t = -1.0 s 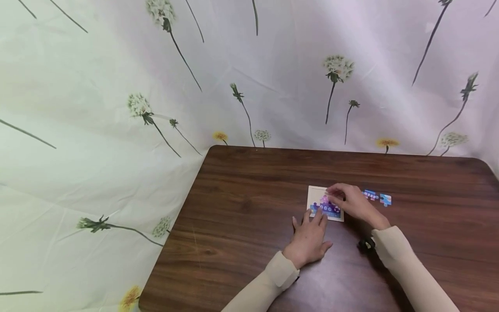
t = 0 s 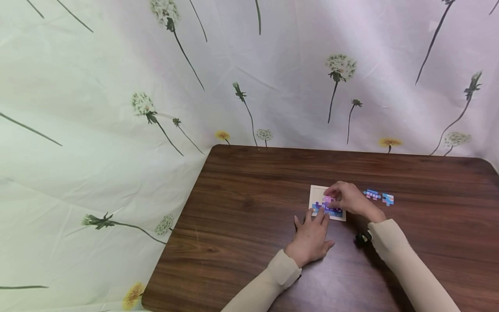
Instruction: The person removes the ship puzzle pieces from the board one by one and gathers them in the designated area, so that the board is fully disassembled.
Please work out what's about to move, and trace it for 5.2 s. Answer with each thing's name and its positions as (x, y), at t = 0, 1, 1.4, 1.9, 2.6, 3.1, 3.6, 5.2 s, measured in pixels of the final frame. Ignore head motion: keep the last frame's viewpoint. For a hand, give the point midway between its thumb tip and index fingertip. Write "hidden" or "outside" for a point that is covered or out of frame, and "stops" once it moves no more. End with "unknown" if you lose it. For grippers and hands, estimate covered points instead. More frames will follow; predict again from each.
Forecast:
pink cross-shaped puzzle piece: (328, 200) (328, 199) (329, 199) (328, 198) (328, 197) (328, 197) (329, 196) (372, 204)
right hand: (316, 199) (317, 199) (318, 199) (317, 197) (318, 197) (319, 198) (319, 196) (361, 202)

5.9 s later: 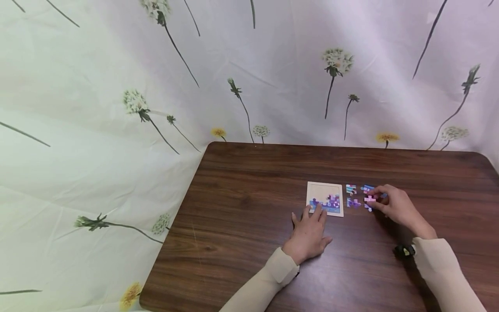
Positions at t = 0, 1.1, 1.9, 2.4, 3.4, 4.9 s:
purple and pink edge puzzle piece: (334, 199) (334, 199) (333, 199) (333, 199) (333, 199) (373, 201)
right hand: (358, 199) (333, 193) (321, 197) (322, 198) (324, 197) (360, 199)

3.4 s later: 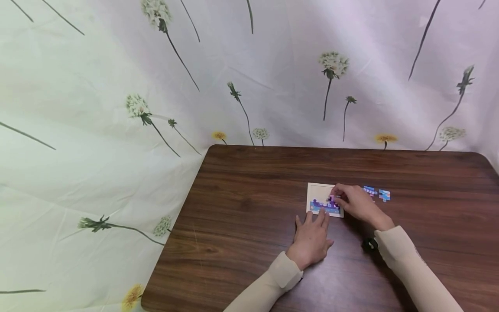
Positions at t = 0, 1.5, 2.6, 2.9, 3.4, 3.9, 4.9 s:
purple and pink edge puzzle piece: (333, 199) (372, 201) (386, 206) stops
right hand: (323, 198) (359, 199) (374, 206) (374, 206) (353, 196) (315, 194) (307, 199)

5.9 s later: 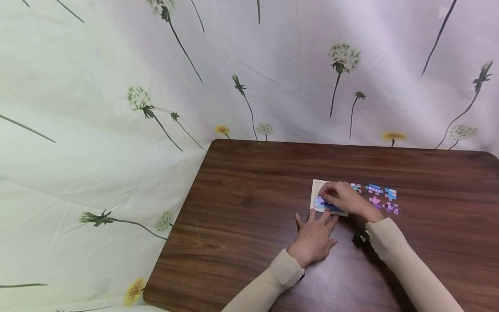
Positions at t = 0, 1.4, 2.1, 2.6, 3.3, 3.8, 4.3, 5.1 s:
light blue corner puzzle piece: (320, 202) (329, 196) (344, 204) (357, 212) (357, 216) stops
right hand: (311, 196) (321, 192) (336, 199) (347, 207) (346, 212) (342, 208) (325, 197) (318, 204)

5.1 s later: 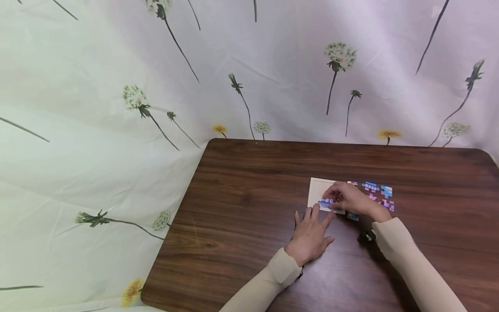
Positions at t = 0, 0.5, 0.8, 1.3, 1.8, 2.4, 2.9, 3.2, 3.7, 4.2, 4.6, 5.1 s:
blue and violet edge puzzle piece: (326, 204) (326, 203) (326, 203) (328, 203) (340, 195) (363, 203) (372, 213) stops
right hand: (316, 202) (318, 203) (318, 202) (319, 199) (332, 192) (354, 201) (361, 210) (362, 212) (361, 213) (360, 211) (347, 202) (332, 199)

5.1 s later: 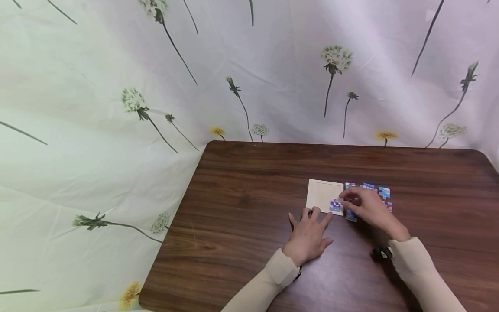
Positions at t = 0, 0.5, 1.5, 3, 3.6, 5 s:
blue corner puzzle piece with purple spotted top: (335, 206) (335, 206) (334, 206) (361, 206) (384, 215) (389, 220)
right hand: (330, 200) (324, 205) (323, 207) (350, 200) (373, 209) (379, 217)

